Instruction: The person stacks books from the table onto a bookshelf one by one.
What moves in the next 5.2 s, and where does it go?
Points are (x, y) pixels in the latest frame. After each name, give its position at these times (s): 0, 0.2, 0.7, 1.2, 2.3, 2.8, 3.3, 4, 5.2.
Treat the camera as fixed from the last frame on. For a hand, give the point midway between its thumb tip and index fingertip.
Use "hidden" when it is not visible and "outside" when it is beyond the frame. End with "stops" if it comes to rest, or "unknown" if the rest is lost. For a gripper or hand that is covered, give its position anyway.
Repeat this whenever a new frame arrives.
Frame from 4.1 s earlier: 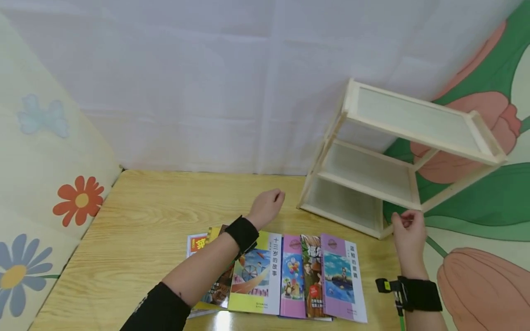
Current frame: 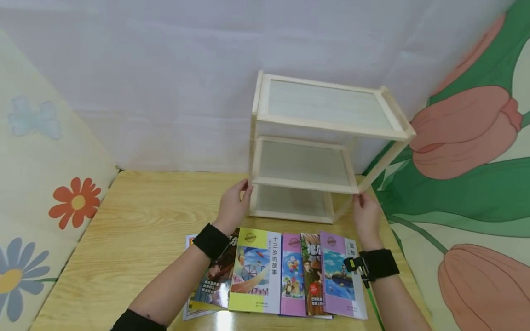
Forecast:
three-tier wooden bookshelf: (308, 153) (300, 151) (284, 151) (269, 149) (261, 148) stops
left hand: (243, 183) (236, 185) (220, 185) (204, 185) (196, 186) (196, 185) (197, 184) (197, 184) (276, 260)
right hand: (350, 193) (342, 192) (328, 190) (314, 188) (305, 187) (305, 186) (305, 185) (303, 187) (320, 266)

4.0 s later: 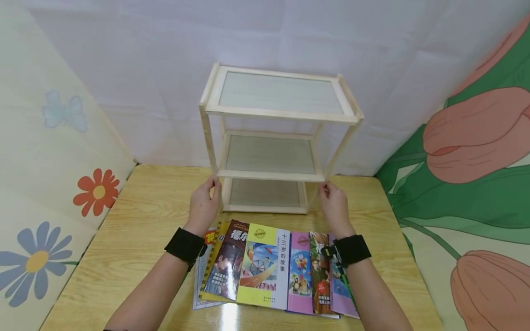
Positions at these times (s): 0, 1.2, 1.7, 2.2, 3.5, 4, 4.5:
pink book with blue whale cover: (348, 278) (348, 278) (349, 272) (343, 270) (324, 258) (311, 257) (306, 254)
left hand: (210, 179) (284, 256) (290, 260) unknown
right hand: (313, 185) (327, 264) (327, 267) (326, 265) (304, 264) (291, 267) (303, 267)

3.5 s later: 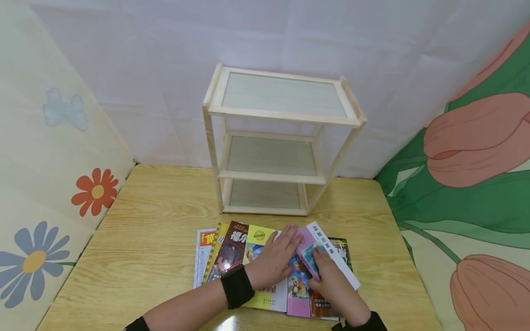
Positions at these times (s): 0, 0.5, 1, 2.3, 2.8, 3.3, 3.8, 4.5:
pink book with blue whale cover: (325, 260) (313, 259) (308, 256) (296, 233) (291, 208) (301, 178) (300, 159) (296, 112)
left hand: (291, 253) (286, 252) (282, 250) (275, 225) (272, 205) (275, 185) (272, 170) (268, 126)
right hand: (304, 266) (292, 270) (303, 269) (319, 238) (321, 219) (334, 193) (335, 174) (326, 123)

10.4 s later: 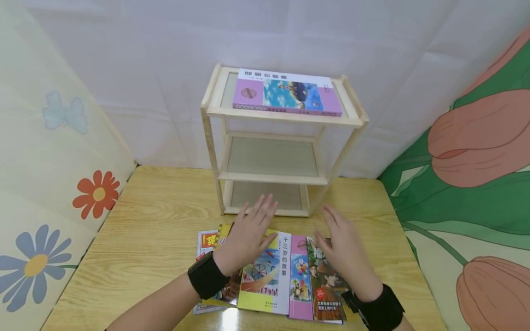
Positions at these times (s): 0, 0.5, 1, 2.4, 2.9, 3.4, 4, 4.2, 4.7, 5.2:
dark green detective comic book: (335, 279) (335, 279) (334, 278) (310, 275) (305, 273) (299, 267) (294, 262) (292, 260) (287, 256) (282, 243)
left hand: (269, 220) (281, 272) (281, 274) (280, 267) (281, 267) (277, 266) (273, 272) (272, 271) (267, 265) (267, 255)
right hand: (311, 220) (308, 260) (308, 269) (289, 286) (289, 290) (298, 281) (302, 274) (301, 272) (304, 266) (307, 245)

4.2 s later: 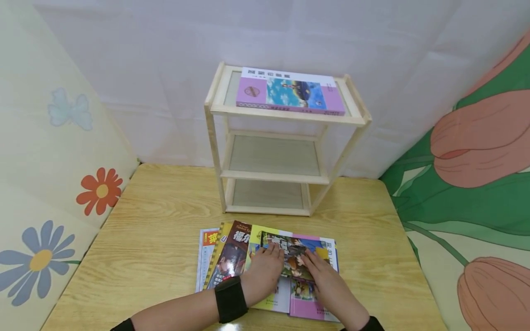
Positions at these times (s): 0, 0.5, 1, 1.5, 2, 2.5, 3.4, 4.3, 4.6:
dark green detective comic book: (294, 258) (289, 254) (284, 241) (283, 216) (285, 187) (278, 178) (276, 177) (275, 163) (275, 159)
left hand: (273, 270) (269, 263) (269, 254) (259, 224) (259, 189) (253, 181) (258, 190) (258, 175) (259, 171)
right hand: (303, 271) (305, 265) (308, 244) (306, 222) (307, 192) (296, 184) (282, 192) (281, 176) (281, 172)

